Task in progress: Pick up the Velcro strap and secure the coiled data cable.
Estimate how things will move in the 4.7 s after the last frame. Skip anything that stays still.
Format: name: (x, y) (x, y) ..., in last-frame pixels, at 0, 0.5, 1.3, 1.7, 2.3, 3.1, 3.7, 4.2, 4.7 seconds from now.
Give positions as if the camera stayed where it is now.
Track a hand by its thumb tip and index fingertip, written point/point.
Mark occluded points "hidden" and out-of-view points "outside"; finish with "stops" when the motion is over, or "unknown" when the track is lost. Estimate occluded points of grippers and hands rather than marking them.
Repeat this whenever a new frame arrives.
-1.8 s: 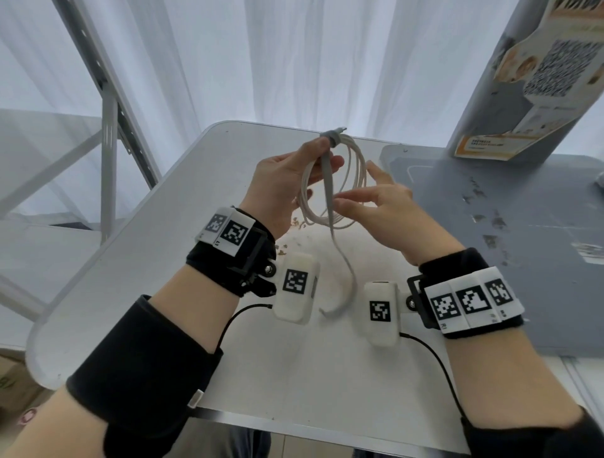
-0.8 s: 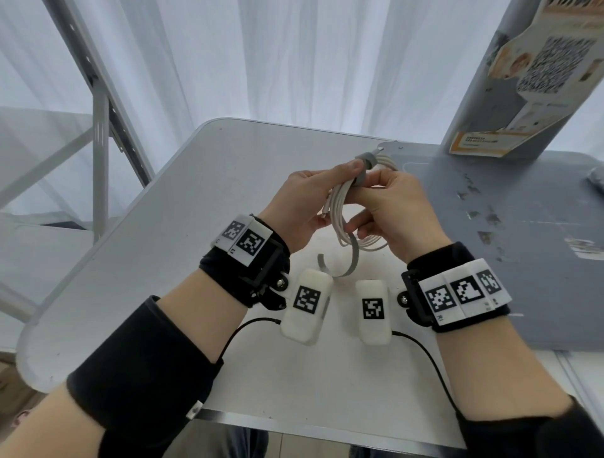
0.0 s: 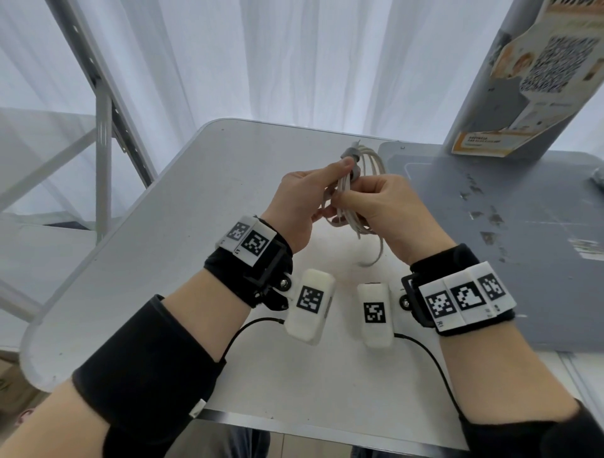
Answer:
coiled white data cable: (359, 190) (351, 183) (334, 172) (328, 171) (321, 168) (322, 171) (349, 156) (369, 161) (366, 171)
gray Velcro strap: (363, 222) (349, 190) (323, 195) (331, 191) (337, 212) (359, 186) (363, 169) (355, 182) (357, 187)
left hand: (349, 164)/(355, 178) (342, 167)/(349, 174) (332, 163)/(334, 165) (336, 166)/(336, 167) (318, 154)/(320, 158) (323, 154)/(328, 153) (337, 152)/(353, 154) (349, 159)/(367, 163) (351, 161)/(368, 166)
right hand: (334, 195)/(333, 204) (347, 200)/(334, 194) (336, 196)/(331, 192) (322, 212)/(324, 206) (325, 199)/(323, 208) (352, 162)/(348, 180) (379, 153)/(379, 175) (361, 170)/(365, 196) (353, 178)/(363, 205)

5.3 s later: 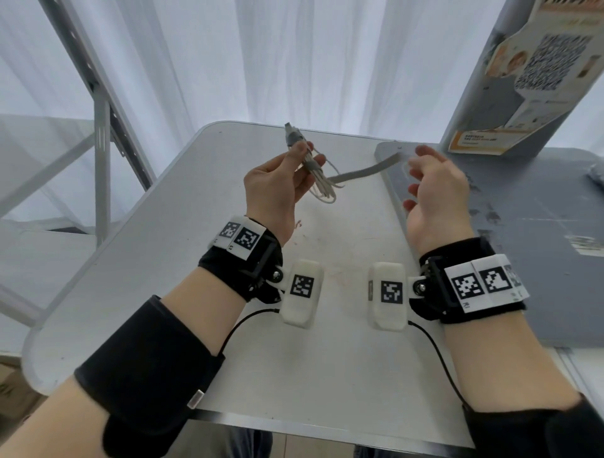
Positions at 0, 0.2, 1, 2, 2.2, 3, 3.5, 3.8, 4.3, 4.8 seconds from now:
coiled white data cable: (314, 168) (316, 170) (343, 172) (349, 179) (346, 179) (344, 178) (339, 180) (342, 176) (347, 183) (345, 183)
gray Velcro strap: (342, 177) (332, 184) (351, 170) (347, 180) (341, 180) (345, 187) (332, 199) (341, 206) (349, 181) (353, 181)
left hand: (305, 147)/(313, 152) (306, 150)/(313, 154) (331, 158)/(341, 163) (338, 162)/(348, 162) (333, 160)/(343, 161) (333, 164)/(340, 169) (328, 162)/(336, 171) (334, 166)/(342, 173) (334, 168)/(343, 176) (346, 173)/(352, 181)
right hand: (412, 161)/(413, 145) (400, 178)/(406, 153) (362, 159)/(360, 167) (342, 172)/(338, 188) (347, 182)/(337, 188) (342, 213)/(336, 213) (339, 199)/(325, 201) (322, 200)/(331, 209) (356, 166)/(353, 202) (357, 164)/(348, 195)

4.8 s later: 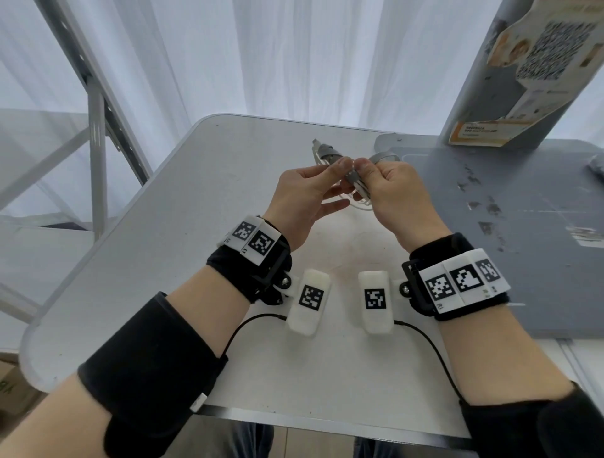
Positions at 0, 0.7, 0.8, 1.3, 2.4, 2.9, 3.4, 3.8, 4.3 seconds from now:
coiled white data cable: (345, 176) (338, 169) (338, 166) (340, 168) (340, 164) (334, 167) (334, 163) (340, 166) (348, 164)
gray Velcro strap: (353, 173) (348, 171) (346, 170) (348, 167) (345, 168) (339, 171) (351, 174) (350, 171) (355, 174)
left hand: (346, 165)/(352, 173) (335, 162)/(342, 167) (333, 162)/(340, 168) (332, 155)/(342, 162) (338, 157)/(351, 163) (334, 151)/(343, 158) (330, 150)/(338, 160) (331, 154)/(342, 162) (333, 156)/(348, 168)
right hand: (358, 155)/(348, 187) (352, 152)/(352, 168) (350, 155)/(352, 164) (357, 154)/(357, 162) (353, 161)/(350, 172) (345, 179)/(336, 189) (330, 185)/(330, 178) (354, 160)/(352, 154) (357, 157)/(355, 154)

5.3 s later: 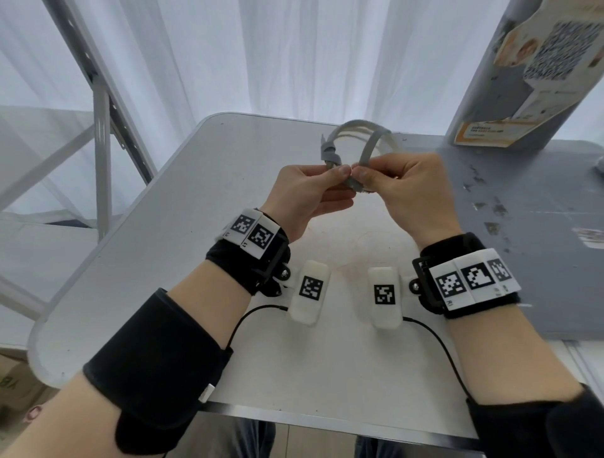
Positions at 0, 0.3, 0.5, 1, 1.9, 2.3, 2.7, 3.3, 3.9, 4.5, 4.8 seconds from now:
coiled white data cable: (359, 156) (368, 150) (378, 147) (391, 147) (383, 153) (392, 149) (379, 157) (369, 165) (364, 169) (353, 161) (355, 163)
gray Velcro strap: (358, 176) (357, 180) (361, 179) (364, 180) (363, 172) (368, 164) (356, 175) (349, 190) (346, 188) (341, 184) (344, 181)
left hand: (346, 171)/(350, 177) (344, 176)/(348, 177) (349, 175)/(352, 166) (355, 174)/(358, 156) (353, 171)/(348, 157) (343, 160)/(343, 184) (347, 158)/(349, 175) (351, 167)/(352, 185) (346, 172)/(338, 161) (338, 170)/(334, 163) (343, 159)/(343, 165)
right hand: (355, 167)/(354, 161) (359, 168)/(358, 161) (361, 166)/(358, 158) (361, 166)/(379, 156) (352, 178)/(347, 170) (365, 169)/(358, 163) (351, 183)/(343, 172) (342, 195)/(334, 200) (342, 196)/(333, 202) (329, 190)/(316, 179) (340, 193)/(330, 184)

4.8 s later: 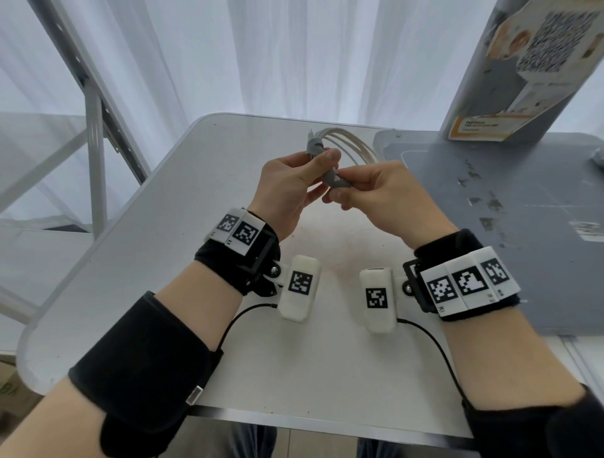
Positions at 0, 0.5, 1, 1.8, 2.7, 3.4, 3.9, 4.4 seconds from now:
coiled white data cable: (345, 161) (348, 163) (346, 167) (355, 163) (341, 175) (338, 182) (326, 196) (322, 203)
gray Velcro strap: (335, 179) (337, 187) (336, 186) (327, 194) (303, 198) (300, 198) (293, 198) (289, 208)
left hand: (334, 157)/(334, 163) (337, 161)/(336, 172) (336, 161)/(332, 176) (326, 174)/(330, 171) (306, 178)/(312, 168) (317, 174)/(311, 171) (298, 181)/(306, 185) (305, 182)/(309, 182)
right hand: (331, 191)/(321, 183) (326, 198)/(324, 190) (327, 200)/(324, 185) (390, 139)/(374, 160) (385, 121)/(367, 163) (374, 156)/(375, 149) (350, 190)/(359, 187) (348, 188)/(353, 193)

